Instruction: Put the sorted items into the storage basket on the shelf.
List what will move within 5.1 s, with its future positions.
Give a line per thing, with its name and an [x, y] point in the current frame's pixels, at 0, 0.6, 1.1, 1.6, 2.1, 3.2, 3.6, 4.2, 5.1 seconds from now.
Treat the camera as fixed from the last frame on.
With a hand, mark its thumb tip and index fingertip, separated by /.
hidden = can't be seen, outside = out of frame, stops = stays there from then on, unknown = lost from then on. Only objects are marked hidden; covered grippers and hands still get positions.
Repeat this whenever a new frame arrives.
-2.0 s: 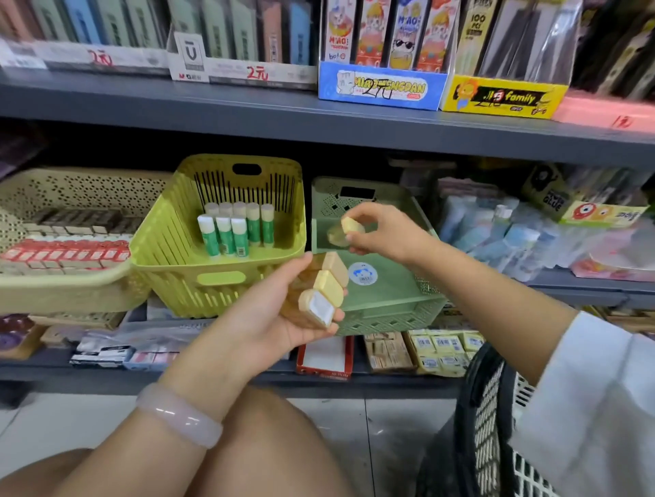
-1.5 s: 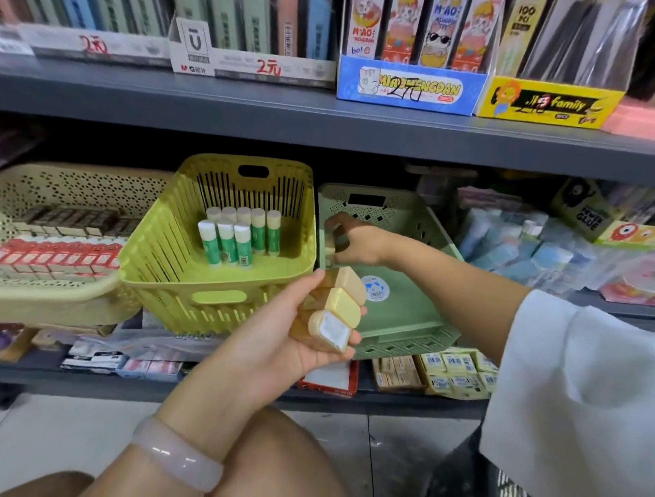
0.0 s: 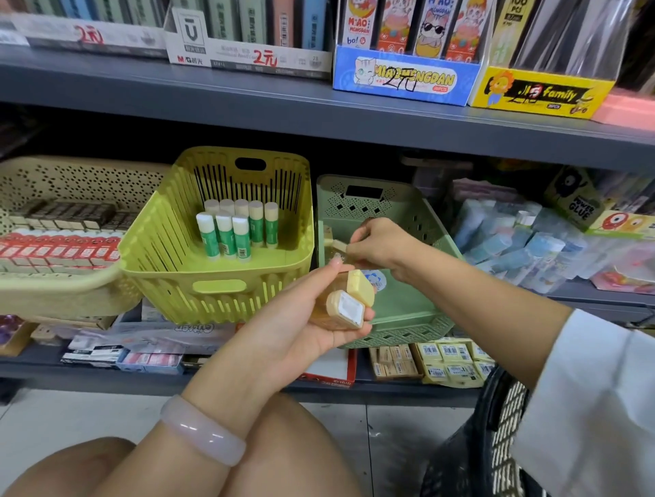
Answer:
beige-capped pencil sharpener: [336, 249] [327, 260] stops
yellow-capped pencil sharpener: [353, 286] [353, 280] [351, 268] [364, 280] [354, 242] [336, 236] stops
beige pencil sharpener with barcode sticker: [339, 308] [333, 305] [338, 306] [347, 317] [341, 313] [353, 262] [347, 258] [341, 258] [342, 261]
white shopping basket with black rim: [532, 456] [532, 456] [532, 456] [532, 456] [532, 456] [532, 456] hidden hidden outside
left hand: [348, 258]/[367, 268] [347, 277]/[365, 278] [343, 262]/[366, 272] [356, 274]/[362, 278] [346, 274]/[361, 271] [330, 254]/[364, 264] [337, 287]/[359, 290] [336, 286]/[357, 288] outside
right hand: [348, 251]/[349, 246] [336, 265]/[333, 261] [348, 282]/[335, 266] [360, 258]/[343, 258] [354, 237]/[352, 230] [364, 264]/[358, 256] [346, 252]/[351, 263] [343, 261]/[346, 269] [589, 472]/[567, 470]

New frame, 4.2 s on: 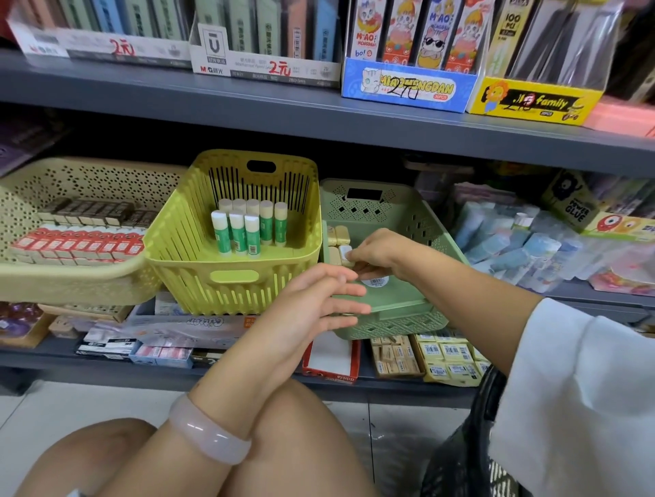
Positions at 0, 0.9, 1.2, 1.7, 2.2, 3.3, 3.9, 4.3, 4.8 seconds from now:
brown pencil sharpener: hidden hidden hidden hidden hidden hidden [500, 317] [439, 266] [373, 254]
yellow-capped pencil sharpener: hidden hidden hidden hidden hidden outside [505, 350] [441, 299] [358, 278]
yellow-capped pencil sharpener: hidden hidden hidden hidden hidden outside [478, 362] [419, 314] [338, 295]
yellow-capped pencil sharpener: hidden hidden hidden hidden hidden outside [465, 388] [405, 336] [327, 318]
white shopping basket with black rim: hidden outside [598, 494] [545, 454] stops
left hand: [342, 277]/[362, 279] outside [470, 456]/[484, 458] outside outside [585, 456]/[595, 469] [491, 321]/[508, 342] [437, 279]/[442, 292] [346, 269]/[365, 281]
right hand: [348, 258]/[351, 266] [583, 460]/[561, 458] outside outside outside outside/[578, 464] [511, 330]/[504, 304] [455, 260]/[438, 238] [373, 245]/[375, 241]

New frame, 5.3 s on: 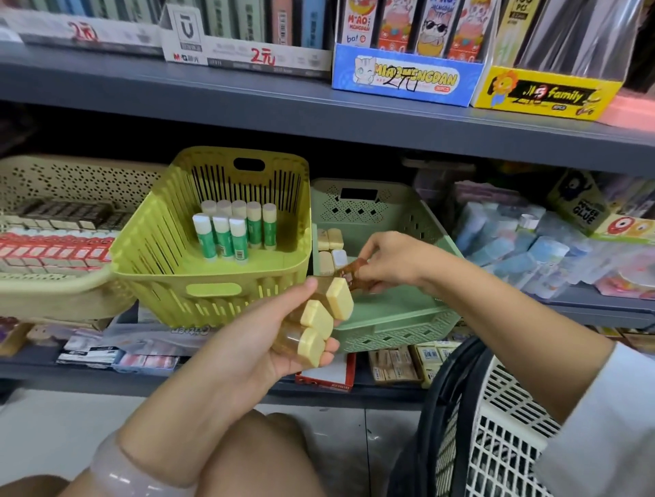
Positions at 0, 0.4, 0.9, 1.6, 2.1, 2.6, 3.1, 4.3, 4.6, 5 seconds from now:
brown pencil sharpener: [351, 275] [330, 276] [329, 279] stops
yellow-capped pencil sharpener: [334, 297] [335, 301] [331, 285] [366, 237] [349, 237] stops
yellow-capped pencil sharpener: [311, 319] [312, 321] [309, 312] [314, 304] [317, 303] [318, 303] [335, 288] [361, 239] stops
yellow-capped pencil sharpener: [302, 344] [302, 347] [302, 338] [309, 331] [311, 330] [315, 337] [323, 345] [313, 312] [321, 305] [327, 290]
left hand: [322, 287]/[344, 306] [325, 292]/[339, 307] [322, 281]/[334, 293] [318, 279]/[341, 289] [318, 281]/[339, 287] [321, 281]/[343, 289] [341, 293]/[347, 287] [322, 296]/[332, 298] [323, 294]/[340, 291] [327, 299]/[340, 283]
right hand: [351, 277]/[357, 276] [326, 285]/[340, 285] [331, 286]/[320, 279] [361, 239]/[360, 216] [351, 240]/[337, 204] [328, 317]/[310, 302] [343, 279]/[332, 271] [349, 246]/[348, 226] [348, 248]/[348, 221] [333, 262]/[324, 264]

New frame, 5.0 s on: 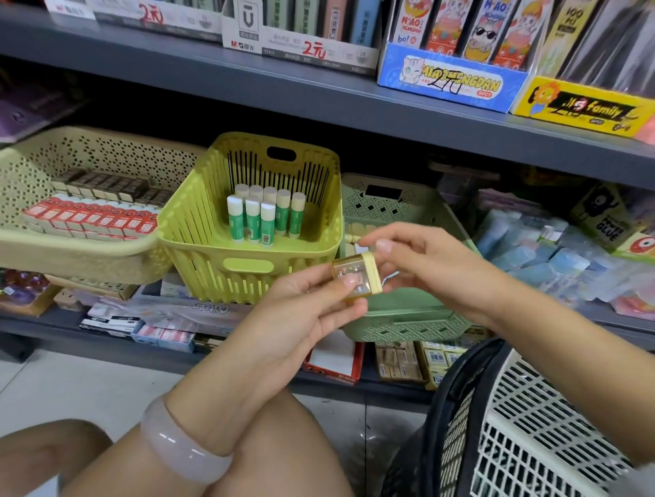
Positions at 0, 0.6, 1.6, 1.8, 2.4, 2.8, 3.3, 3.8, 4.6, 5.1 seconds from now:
yellow-capped pencil sharpener: [357, 276] [406, 236] [394, 240] stops
beige-capped pencil sharpener: hidden hidden hidden hidden hidden hidden hidden hidden [483, 345] [399, 258]
orange pencil sharpener: hidden hidden hidden hidden outside outside outside outside [506, 410] [410, 312]
brown pencil sharpener: hidden hidden hidden hidden outside outside outside outside [476, 417] [383, 323]
beige pencil sharpener with barcode sticker: hidden hidden hidden hidden outside outside outside outside [462, 448] [370, 350]
left hand: [358, 283]/[370, 269] [350, 274]/[372, 262] [535, 416]/[564, 426] outside outside outside outside outside/[561, 492] [469, 349]/[487, 375] [382, 284]/[405, 307]
right hand: [368, 248]/[357, 250] [398, 223]/[409, 227] [516, 342]/[492, 338] [554, 450]/[529, 438] outside outside outside outside [496, 337]/[494, 338] [401, 241]/[412, 257]

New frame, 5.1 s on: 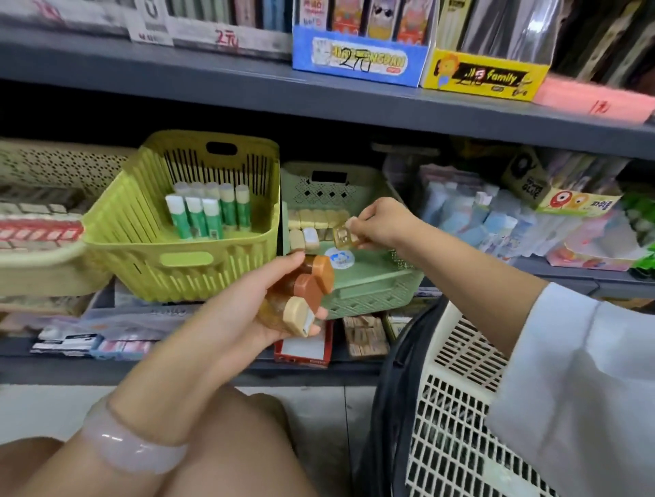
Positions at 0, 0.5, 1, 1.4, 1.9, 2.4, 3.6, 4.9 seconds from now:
beige-capped pencil sharpener: [345, 237] [326, 236] stops
orange pencil sharpener: [316, 273] [305, 267] [307, 250] [329, 258] [317, 256] stops
brown pencil sharpener: [302, 289] [288, 282] [296, 279] [287, 274] [285, 272] [291, 259] hidden [335, 255]
beige pencil sharpener with barcode sticker: [291, 315] [281, 308] [290, 307] [276, 302] [276, 305] [285, 300] [296, 276] [342, 238]
left hand: [308, 257]/[331, 275] [300, 256]/[315, 267] [297, 237]/[324, 264] [283, 257]/[303, 271] [271, 241]/[302, 265] [280, 241]/[310, 263] [297, 277]/[296, 271] [396, 323]/[418, 323]
right hand: [345, 220]/[356, 234] [329, 216]/[329, 231] [309, 258]/[299, 245] [319, 246]/[329, 255] [320, 233]/[318, 242] [293, 248]/[291, 241] [294, 268]/[291, 263] [437, 284]/[426, 289]

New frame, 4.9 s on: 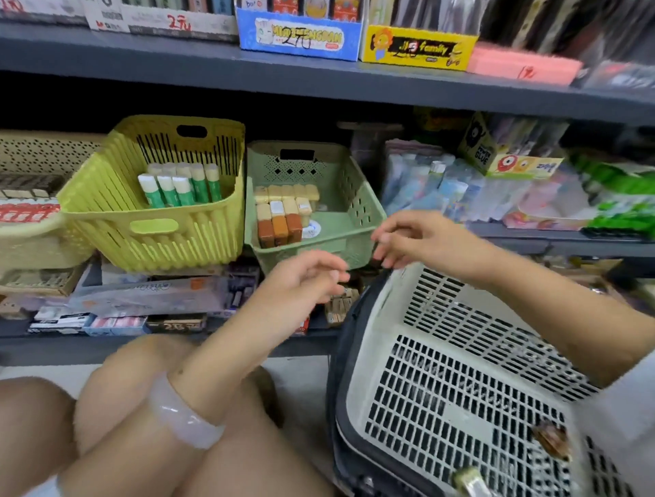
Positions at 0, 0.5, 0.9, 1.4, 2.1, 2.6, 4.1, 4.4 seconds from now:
yellow-capped pencil sharpener: [472, 483] [472, 483] [462, 485] [461, 404] [444, 401] [430, 382] [237, 241] [237, 242]
beige-capped pencil sharpener: hidden outside outside outside [461, 420] [455, 400] [263, 225] [264, 226]
orange pencil sharpener: [552, 440] [552, 440] [552, 440] hidden hidden [549, 438] [316, 215] [312, 221]
left hand: [337, 269]/[353, 267] [446, 407]/[447, 403] [438, 410]/[434, 403] [476, 408]/[479, 408] [478, 429]/[469, 414] [460, 402]/[454, 393] [262, 221]/[268, 226] [263, 219]/[265, 226]
right hand: [379, 238]/[371, 244] [508, 481]/[496, 467] outside/[454, 467] [511, 455]/[499, 432] [478, 421]/[474, 409] [556, 458]/[546, 438] [319, 218]/[308, 213] [312, 226]/[305, 219]

